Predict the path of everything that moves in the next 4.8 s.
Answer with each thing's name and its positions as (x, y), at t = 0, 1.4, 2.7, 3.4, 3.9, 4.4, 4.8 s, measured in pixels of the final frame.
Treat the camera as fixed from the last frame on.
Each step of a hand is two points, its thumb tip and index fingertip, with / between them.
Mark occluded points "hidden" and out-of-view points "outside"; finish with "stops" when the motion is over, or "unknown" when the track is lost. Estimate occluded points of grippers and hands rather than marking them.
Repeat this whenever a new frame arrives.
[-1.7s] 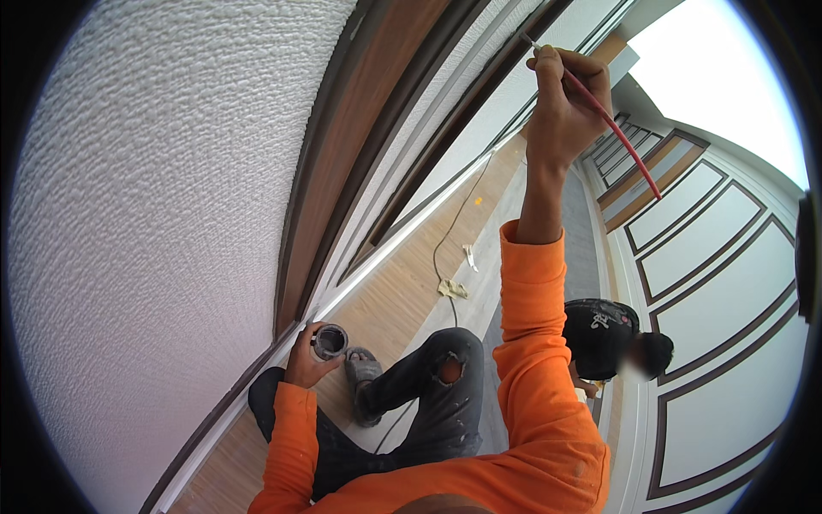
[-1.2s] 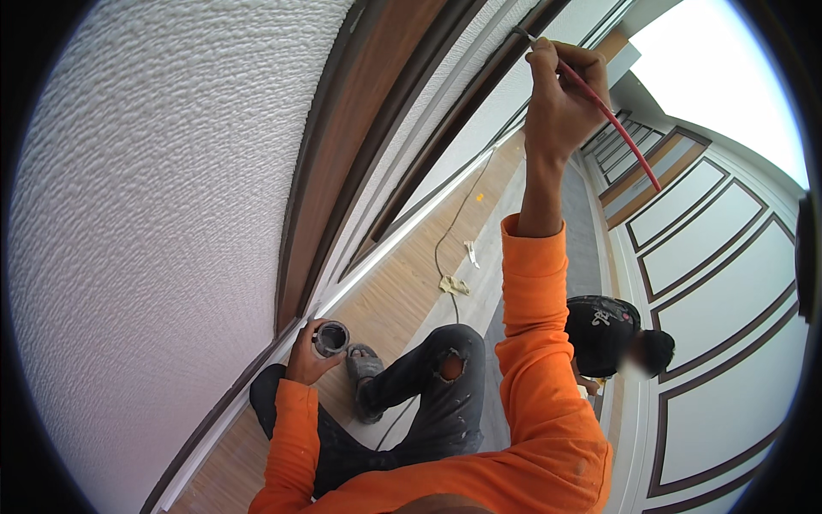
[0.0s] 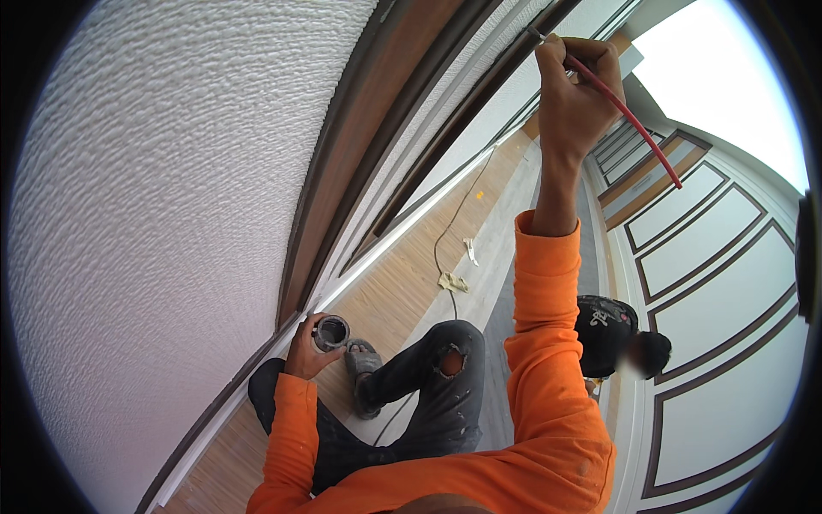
thin red-handled paintbrush: (616, 103) (602, 116) (586, 124) (586, 127) (573, 142) stops
right hand: (548, 42)/(558, 45) (529, 62)/(540, 64) (515, 73)/(530, 75) (516, 77)/(529, 78) (508, 90)/(522, 91) (516, 82)/(530, 84) (508, 86)/(520, 86)

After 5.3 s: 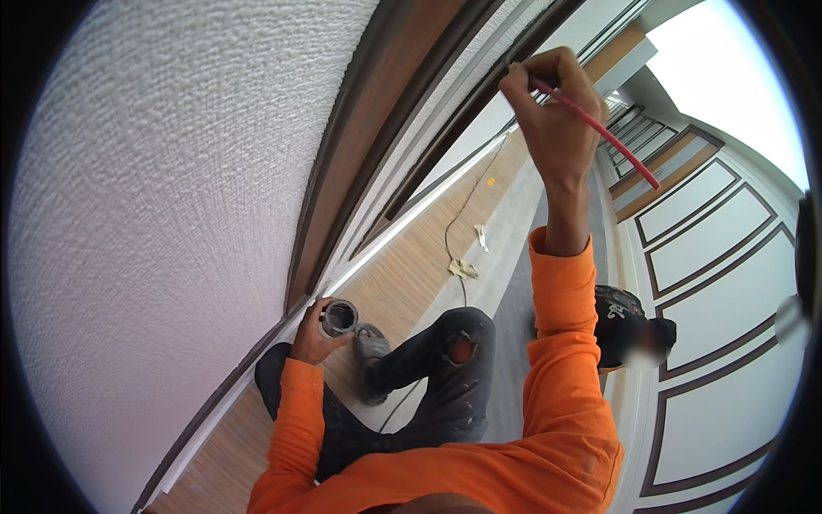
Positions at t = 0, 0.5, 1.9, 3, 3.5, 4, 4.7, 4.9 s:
thin red-handled paintbrush: (591, 122) (521, 245) (448, 267) (740, 50) hidden hidden hidden hidden
small jar of dark paint: (339, 317) (334, 320) (381, 300) hidden hidden hidden hidden hidden
left hand: (350, 337)/(334, 301) (349, 339)/(334, 304) (389, 331)/(386, 267) unknown
right hand: (517, 73)/(530, 74) (478, 213)/(486, 205) (409, 302)/(412, 285) unknown

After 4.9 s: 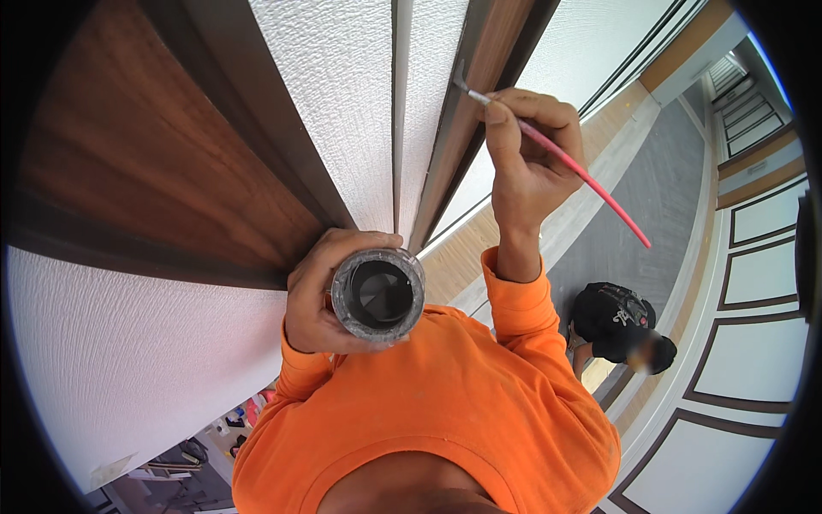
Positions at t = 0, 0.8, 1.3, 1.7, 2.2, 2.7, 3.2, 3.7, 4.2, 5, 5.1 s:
thin red-handled paintbrush: (563, 155) (597, 146) (589, 140) (568, 156) (544, 188) (523, 213) (529, 199) (524, 195) (527, 191) (518, 204) (510, 203)
small jar of dark paint: (379, 293) (370, 296) (367, 296) (368, 299) (362, 307) (363, 309) (366, 300) (365, 298) (361, 294) (373, 294) (363, 300)
left hand: (409, 338)/(379, 237) (402, 349)/(367, 241) (401, 344)/(367, 242) (398, 347)/(369, 247) (395, 355)/(362, 253) (396, 356)/(361, 255) (403, 349)/(366, 246) (395, 346)/(363, 244) (394, 342)/(363, 242) (398, 351)/(372, 238) (394, 356)/(367, 242)
right hand: (489, 109)/(513, 101) (513, 85)/(535, 79) (492, 74)/(517, 62) (479, 99)/(497, 88) (466, 141)/(480, 130) (454, 170)/(468, 160) (466, 158)/(477, 144) (463, 156)/(471, 141) (465, 148)/(476, 132) (456, 174)/(465, 165) (451, 175)/(461, 165)

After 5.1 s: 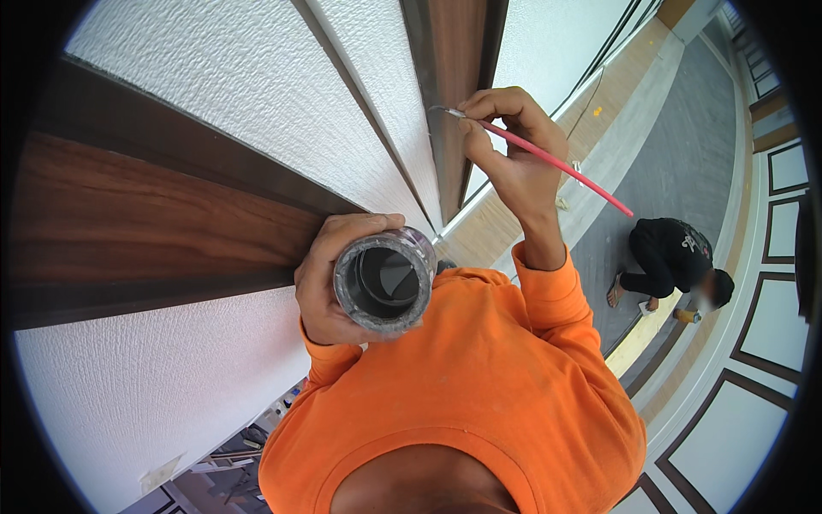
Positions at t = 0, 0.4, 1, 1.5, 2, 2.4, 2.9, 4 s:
thin red-handled paintbrush: (538, 152) (532, 171) (519, 179) (509, 188) (588, 197) (596, 294) (577, 380) (518, 359)
small jar of dark paint: (384, 281) (379, 290) (381, 278) (375, 282) (398, 283) (418, 285) (418, 287) (413, 304)
left hand: (426, 334)/(378, 221) (418, 340)/(368, 231) (425, 329)/(374, 219) (419, 328)/(368, 227) (429, 318)/(397, 229) (437, 324)/(424, 249) (435, 335)/(430, 252) (425, 330)/(427, 274)
right hand: (467, 128)/(475, 115) (462, 144)/(465, 126) (464, 160)/(466, 147) (457, 163)/(460, 151) (538, 182)/(550, 175) (533, 280)/(542, 270) (516, 330)/(519, 337) (440, 334)/(435, 324)

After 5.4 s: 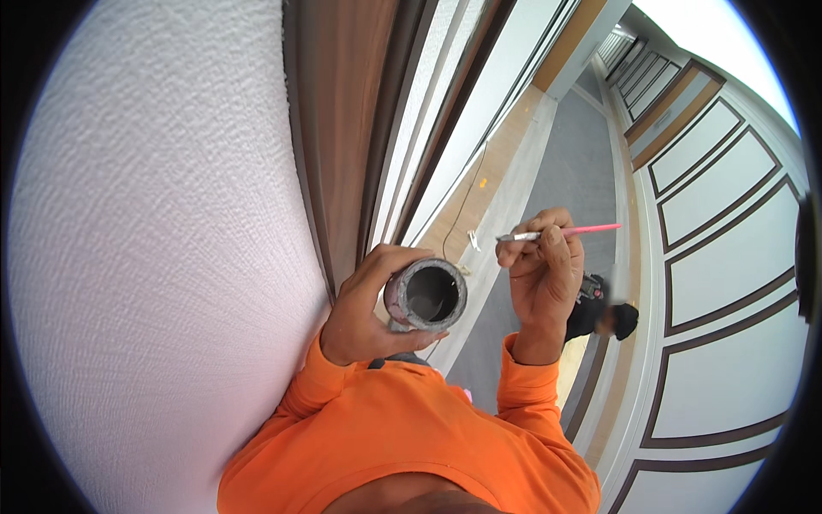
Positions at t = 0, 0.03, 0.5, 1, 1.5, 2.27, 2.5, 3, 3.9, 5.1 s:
thin red-handled paintbrush: (560, 233) (564, 224) (618, 98) (616, 63) (612, 66) (622, 62) (618, 58) (612, 67) (606, 78) (606, 88)
right hand: (547, 231)/(540, 226) (552, 223)/(545, 216) (562, 54)/(567, 44) (542, 12)/(553, 6) (533, 17)/(541, 8) (536, 9)/outside (532, 8)/outside (524, 19)/(533, 5) (520, 33)/(528, 21) (517, 40)/(525, 29)

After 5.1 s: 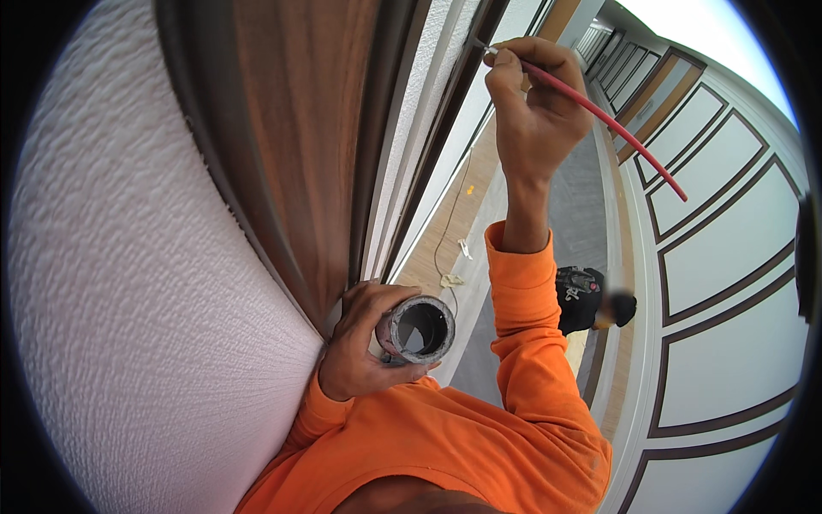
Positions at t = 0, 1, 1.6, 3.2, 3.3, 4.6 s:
thin red-handled paintbrush: (595, 109) (591, 115) (584, 120) (579, 137) (577, 130) (463, 285)
small jar of dark paint: (416, 329) (415, 330) hidden (417, 333) (418, 333) (386, 323)
right hand: (497, 61)/(506, 47) (494, 66)/(503, 52) (487, 79)/(495, 66) (488, 88)/(496, 75) (489, 88)/(496, 72) (411, 332)/(410, 317)

